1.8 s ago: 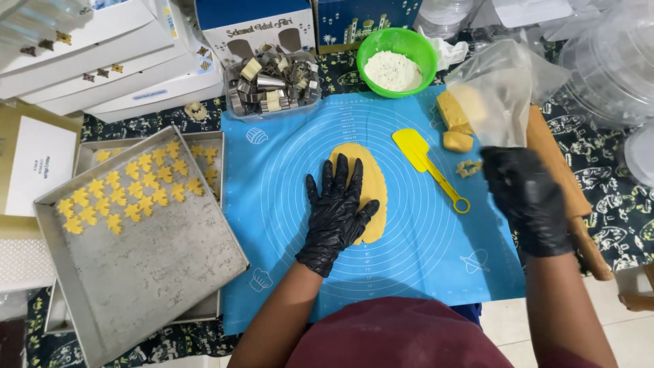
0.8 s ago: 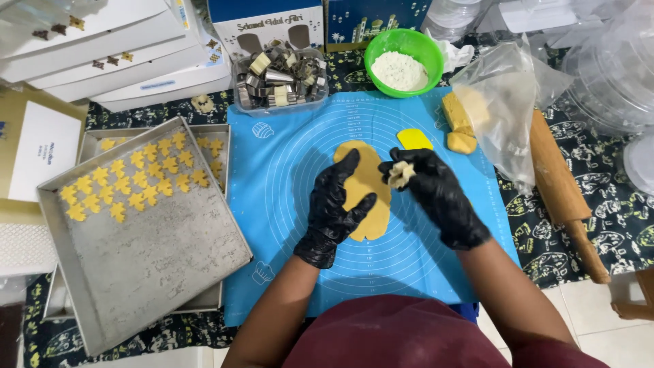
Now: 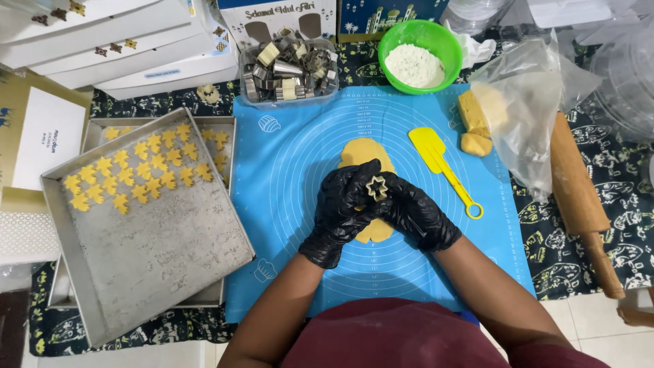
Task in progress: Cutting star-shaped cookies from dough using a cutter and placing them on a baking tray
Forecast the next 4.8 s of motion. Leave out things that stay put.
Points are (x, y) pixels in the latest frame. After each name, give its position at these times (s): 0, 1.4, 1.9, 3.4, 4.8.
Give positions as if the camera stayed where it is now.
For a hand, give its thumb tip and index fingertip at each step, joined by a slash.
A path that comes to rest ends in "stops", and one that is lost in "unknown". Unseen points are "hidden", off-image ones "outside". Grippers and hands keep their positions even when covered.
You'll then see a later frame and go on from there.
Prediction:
star-shaped cookie cutter: (377, 188) (370, 184) (374, 176) (347, 156) hidden
left hand: (385, 197)/(380, 167) (379, 192)/(365, 161) (373, 186)/(361, 163) (331, 164)/(321, 145) (329, 163)/(320, 143)
right hand: (391, 188)/(379, 179) (373, 201)/(377, 174) (368, 196)/(379, 170) (350, 183)/(345, 137) (344, 184)/(336, 146)

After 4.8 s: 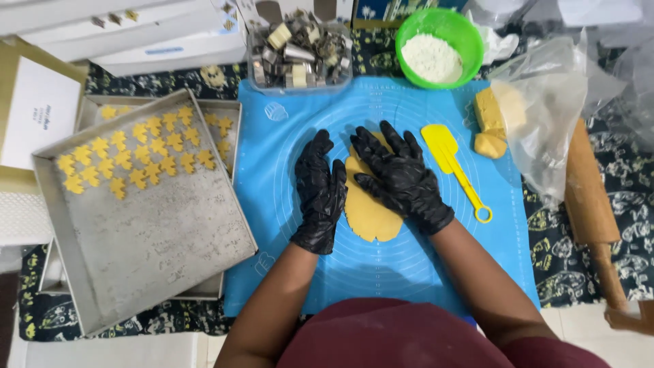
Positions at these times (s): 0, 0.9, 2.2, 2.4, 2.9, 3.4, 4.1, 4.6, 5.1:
star-shaped cookie cutter: hidden (363, 145) (381, 146) (381, 144) hidden hidden (380, 147) (381, 145) (423, 127)
left hand: (340, 156)/(332, 135) (342, 162)/(327, 137) (360, 170)/(347, 138) (361, 168)/(345, 137) (359, 159)/(328, 137) (349, 159)/(334, 138) (340, 162)/(338, 142) (341, 160)/(334, 139) (346, 164)/(338, 141)
right hand: (355, 180)/(350, 140) (358, 164)/(368, 127) (375, 166)/(385, 131) (377, 163)/(386, 125) (365, 182)/(370, 132) (366, 179)/(375, 132) (366, 169)/(379, 119) (368, 166)/(386, 136) (419, 133)/(434, 99)

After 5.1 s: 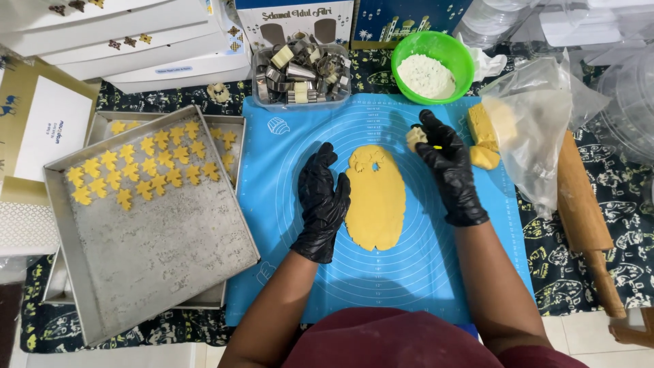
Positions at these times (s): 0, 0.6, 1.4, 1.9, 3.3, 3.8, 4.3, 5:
star-shaped cookie cutter: (416, 139) (391, 157) (368, 168) (366, 170) (446, 84) (415, 77) (428, 66) (391, 169)
left hand: (344, 175)/(336, 153) (372, 182)/(366, 160) (374, 187)/(361, 172) (364, 182)/(362, 170) (325, 162)/(310, 140) (309, 162)/(295, 142) (320, 162)/(300, 138) (312, 164)/(305, 140)
right hand: (413, 145)/(426, 113) (405, 135)/(398, 134) (368, 160)/(371, 163) (356, 168)/(363, 161) (437, 95)/(449, 70) (415, 88)/(413, 65) (422, 77)/(431, 50) (387, 183)/(386, 154)

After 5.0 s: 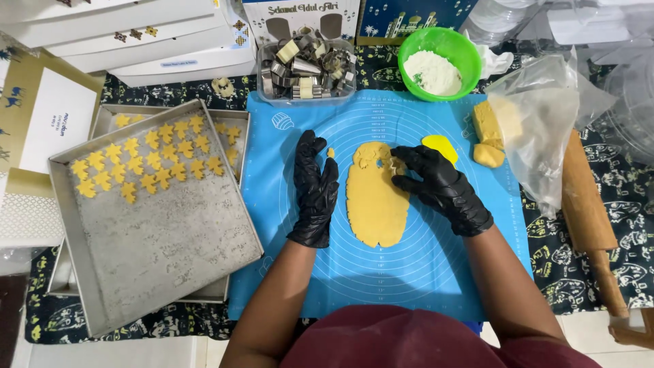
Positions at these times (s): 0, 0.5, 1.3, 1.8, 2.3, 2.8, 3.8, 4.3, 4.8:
star-shaped cookie cutter: (398, 167) (396, 166) (398, 167) (416, 155) (359, 178) (355, 179) (357, 181) (358, 179) (459, 55)
left hand: (318, 160)/(311, 136) (326, 162)/(318, 140) (331, 160)/(321, 143) (331, 159)/(317, 135) (332, 157)/(314, 136) (328, 159)/(317, 141) stops
right hand: (393, 181)/(393, 152) (392, 178)/(391, 151) (392, 179)/(390, 158) (412, 174)/(420, 134) (357, 194)/(357, 159) (356, 196)/(353, 165) (356, 194)/(356, 170) (355, 191)/(355, 160) (452, 68)/(465, 38)

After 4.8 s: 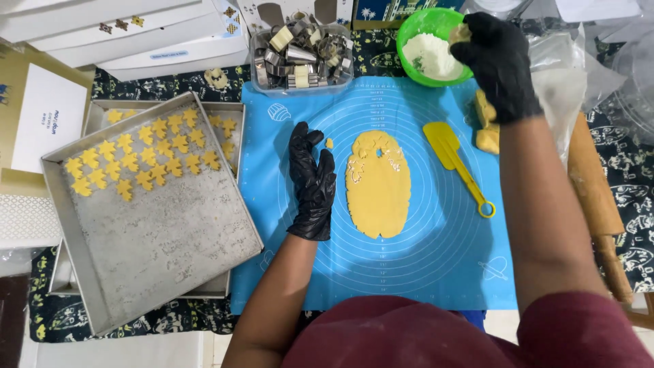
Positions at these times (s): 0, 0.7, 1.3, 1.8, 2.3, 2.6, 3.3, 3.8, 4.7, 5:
star-shaped cookie cutter: (460, 36) (431, 57) (380, 165) (374, 168) (372, 167) (372, 167) (372, 167) (408, 142) (393, 177) (392, 176)
left hand: (323, 152)/(307, 127) (321, 149)/(301, 124) (348, 152)/(332, 129) (352, 156)/(343, 134) (346, 152)/(319, 129) (341, 152)/(313, 130) (323, 153)/(316, 126) (330, 150)/(319, 130) (334, 155)/(318, 130) (332, 159)/(315, 132)
right hand: (453, 50)/(466, 17) (426, 70)/(434, 48) (372, 182)/(372, 147) (367, 183)/(365, 147) (369, 181)/(364, 155) (371, 179)/(368, 152) (369, 181)/(365, 149) (403, 161)/(410, 127) (386, 191)/(386, 162) (387, 189)/(388, 164)

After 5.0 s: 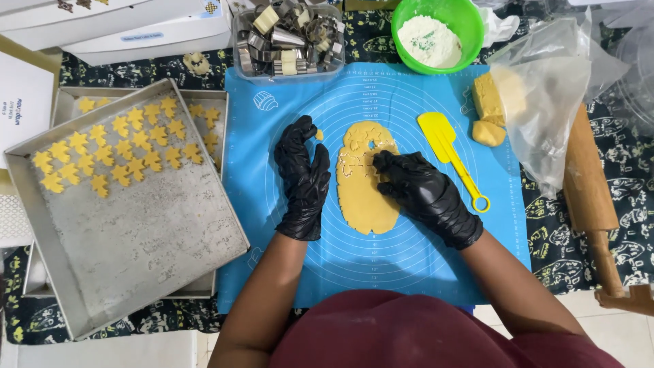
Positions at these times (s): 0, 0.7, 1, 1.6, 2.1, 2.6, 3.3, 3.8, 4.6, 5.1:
star-shaped cookie cutter: (382, 175) (380, 174) (391, 161) (349, 194) (343, 196) (346, 195) (349, 195) (463, 43) (418, 43) (445, 28)
left hand: (321, 154)/(302, 125) (328, 147)/(303, 121) (330, 144)/(299, 121) (332, 149)/(296, 121) (312, 148)/(299, 122) (315, 151)/(305, 125) (318, 148)/(294, 126) (312, 147)/(296, 124) stops
right hand: (377, 189)/(379, 162) (375, 191)/(375, 162) (386, 179)/(398, 145) (345, 206)/(343, 172) (343, 211)/(342, 183) (348, 210)/(346, 186) (340, 210)/(339, 176) (455, 61)/(466, 23) (418, 58)/(418, 36) (436, 44)/(444, 16)

